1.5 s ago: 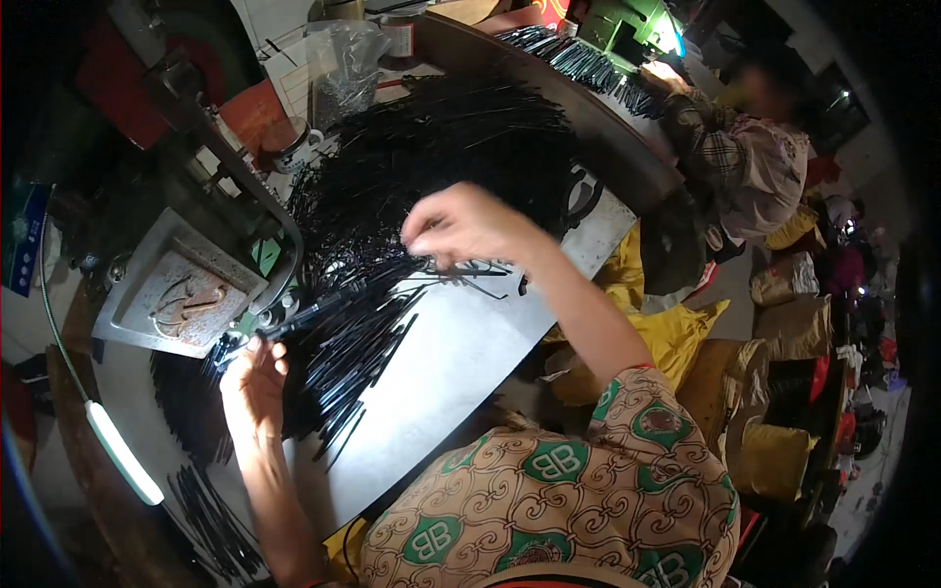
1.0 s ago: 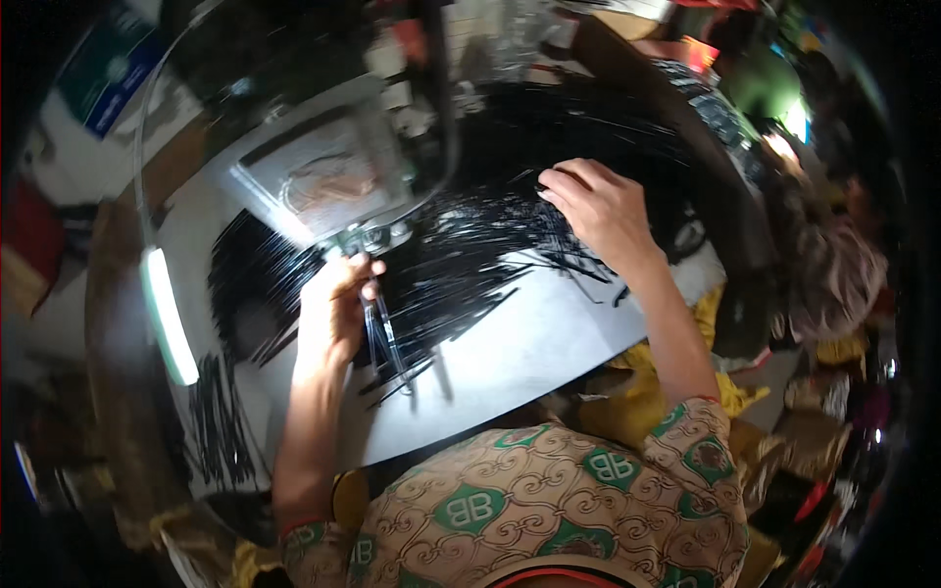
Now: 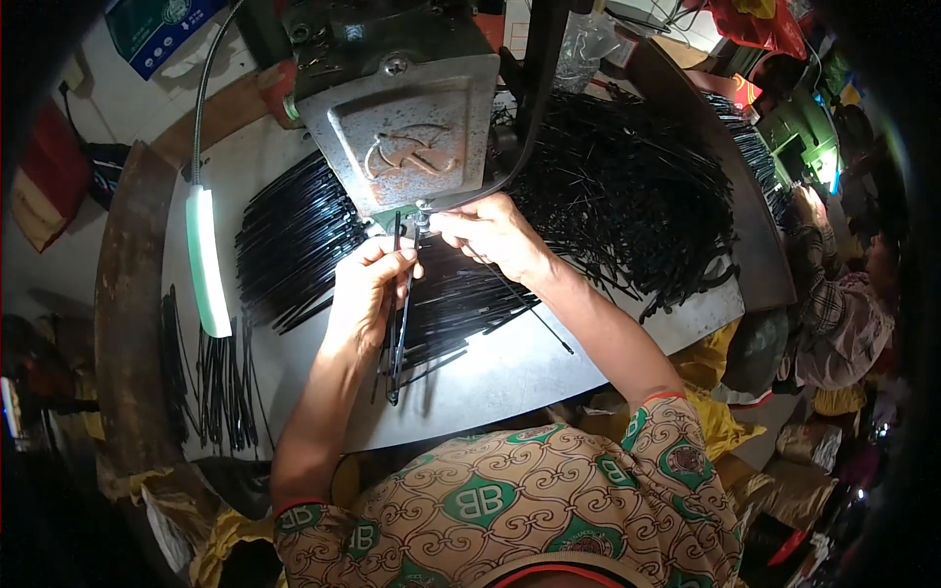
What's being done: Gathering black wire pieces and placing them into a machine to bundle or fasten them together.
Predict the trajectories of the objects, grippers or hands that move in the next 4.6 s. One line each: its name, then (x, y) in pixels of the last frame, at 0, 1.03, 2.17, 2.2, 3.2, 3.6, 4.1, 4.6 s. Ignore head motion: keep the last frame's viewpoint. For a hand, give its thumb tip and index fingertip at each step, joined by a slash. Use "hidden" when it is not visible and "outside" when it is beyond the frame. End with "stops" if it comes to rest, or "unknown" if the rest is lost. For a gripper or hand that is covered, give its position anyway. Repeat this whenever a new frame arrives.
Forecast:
black folding umbrella rib assembly: (400, 320) (402, 317) (410, 308) (410, 308) (404, 314) (365, 323) hidden hidden
thin black wire rod: (509, 288) (498, 299) (453, 308) (454, 309) (432, 317) (385, 320) hidden hidden
left hand: (412, 249)/(413, 249) (414, 255)/(411, 260) (420, 242)/(418, 251) (420, 242)/(418, 250) (416, 244)/(401, 245) (370, 259)/(357, 254) (357, 292)/(352, 286) (363, 277)/(361, 270)
right hand: (438, 220)/(447, 237) (439, 230)/(443, 245) (431, 226)/(429, 243) (430, 225)/(428, 242) (440, 227)/(442, 244) (539, 186)/(535, 193) (521, 221)/(511, 212) (541, 218)/(534, 216)

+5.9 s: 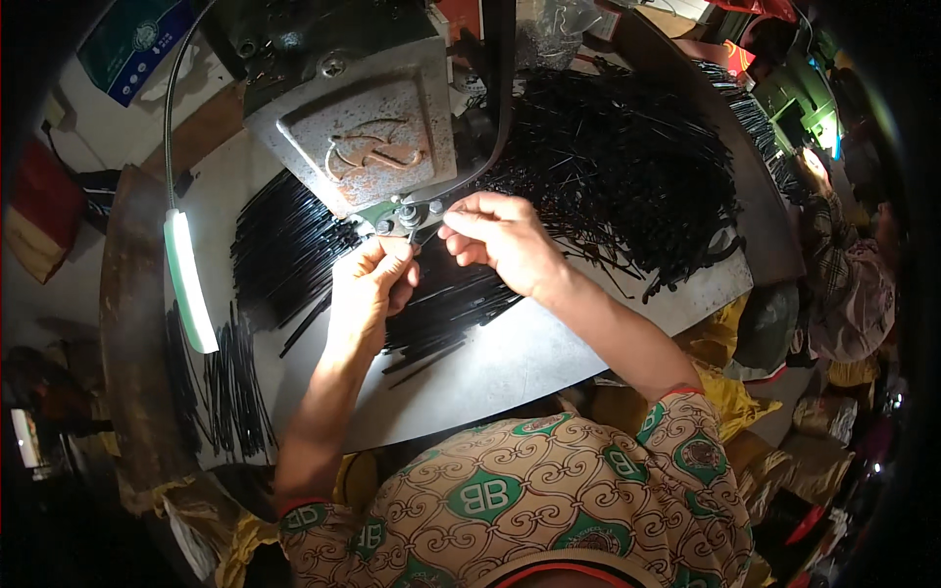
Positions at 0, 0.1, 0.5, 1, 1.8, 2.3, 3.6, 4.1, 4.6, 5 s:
short black metal strut: (418, 244) (419, 243) (385, 232) (386, 229) (386, 224) hidden hidden hidden hidden hidden
black metal rib with linking wire: (478, 229) (470, 236) (458, 247) (456, 233) (453, 230) (465, 254) hidden hidden hidden hidden
black folding umbrella rib assembly: hidden hidden hidden hidden hidden hidden (395, 228) (395, 223) (378, 275) (414, 285)
left hand: (408, 243)/(412, 253) (414, 248)/(419, 257) (386, 241)/(383, 230) (386, 235)/(390, 227) (387, 231)/(385, 222) (419, 296)/(418, 290) (390, 250)/(388, 230) (390, 247)/(388, 224) (381, 286)/(386, 296) (418, 300)/(413, 308)
right hand: (453, 215)/(448, 224) (443, 220)/(438, 230) (431, 231)/(435, 242) (430, 223)/(430, 234) (427, 221)/(430, 234) (442, 221)/(443, 238) (460, 198)/(447, 201) (459, 197)/(446, 197) (452, 230)/(451, 239) (422, 245)/(424, 253)

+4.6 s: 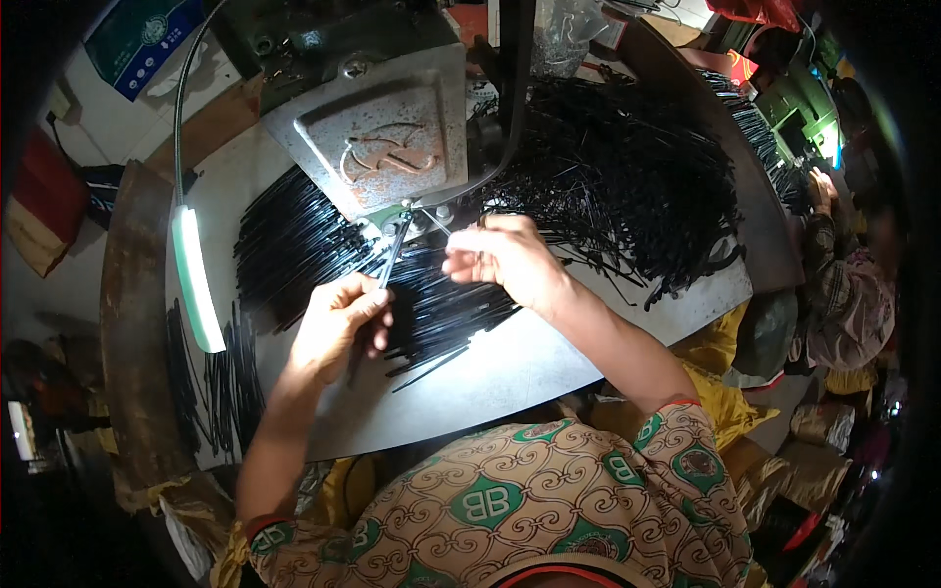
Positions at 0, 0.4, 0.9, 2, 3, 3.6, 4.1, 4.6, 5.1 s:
black folding umbrella rib assembly: (382, 279) (418, 290) (418, 213) (412, 221) (422, 299) (396, 317) stops
thin black wire rod: hidden hidden hidden hidden (605, 275) (510, 290) (507, 282) (503, 284) (485, 310)
left hand: (386, 290)/(389, 300) (422, 305)/(417, 312) (382, 231)/(403, 239) (372, 229)/(391, 235) (381, 240)/(387, 240) (403, 250)/(402, 253) (408, 248)/(408, 249) (409, 247)/(408, 247) (407, 255)/(404, 269)
right hand: (457, 236)/(455, 244) (427, 250)/(429, 258) (475, 178)/(461, 186) (475, 191)/(457, 195) (604, 187)/(602, 178) (437, 228)/(441, 235) (429, 219)/(442, 238) (429, 221)/(436, 238) (432, 232)/(434, 246)

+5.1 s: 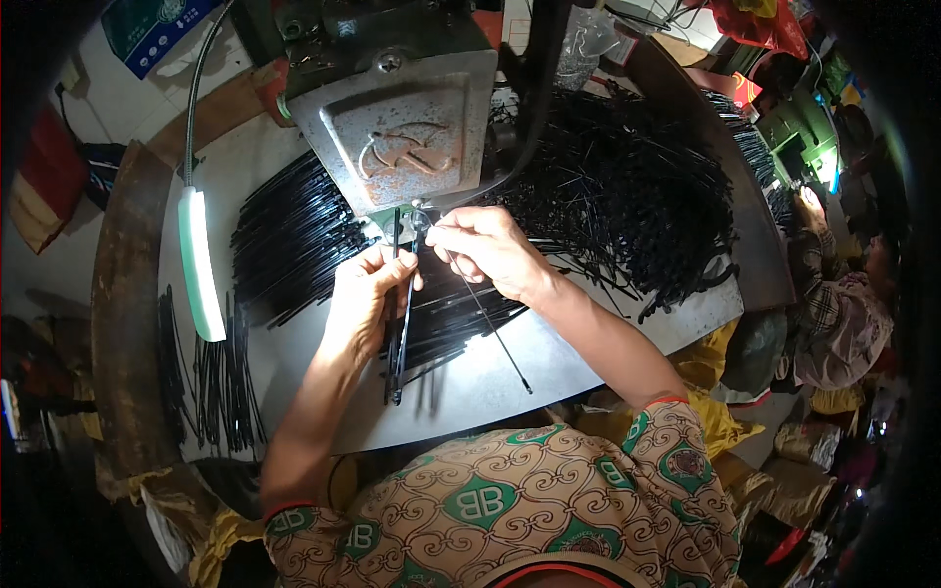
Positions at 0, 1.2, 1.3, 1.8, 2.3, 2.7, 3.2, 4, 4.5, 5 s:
thin black wire rod: (485, 315) (469, 313) (469, 313) (467, 313) (472, 313) (475, 314) (472, 314) (458, 311) (447, 315) (439, 314)
left hand: (411, 255)/(406, 269) (410, 251)/(406, 261) (410, 251)/(406, 261) (415, 249)/(412, 258) (414, 251)/(412, 261) (409, 253)/(405, 265) (411, 253)/(408, 259) (418, 240)/(415, 250) stops
right hand: (438, 234)/(438, 248) (427, 229)/(432, 247) (428, 229)/(432, 247) (429, 227)/(431, 245) (429, 228)/(431, 246) (430, 231)/(428, 245) (432, 232)/(430, 246) (426, 224)/(432, 242) (430, 227)/(431, 243) (548, 199)/(542, 206)

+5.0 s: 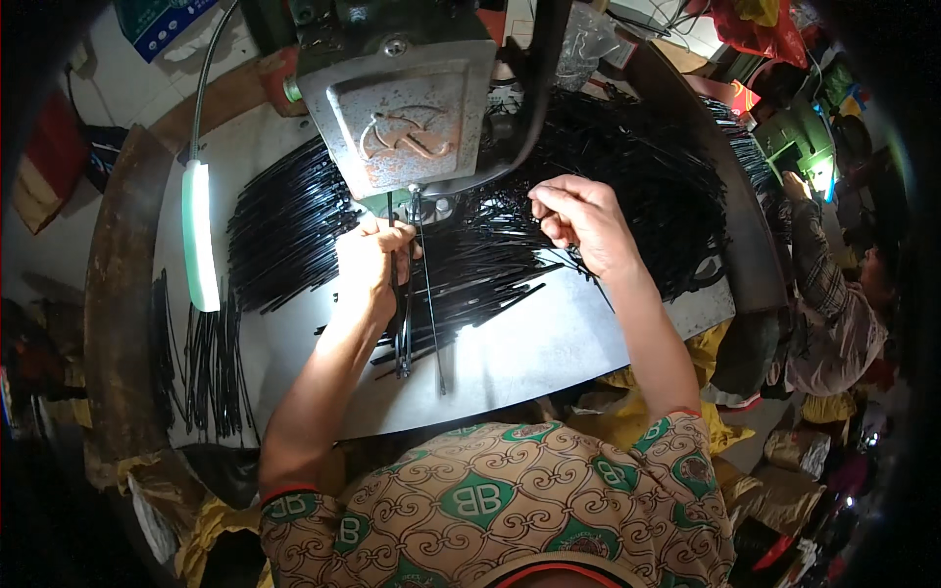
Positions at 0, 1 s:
left hand: (405, 234)/(407, 235) (368, 287)/(363, 283)
right hand: (542, 192)/(536, 199) (526, 206)/(530, 207)

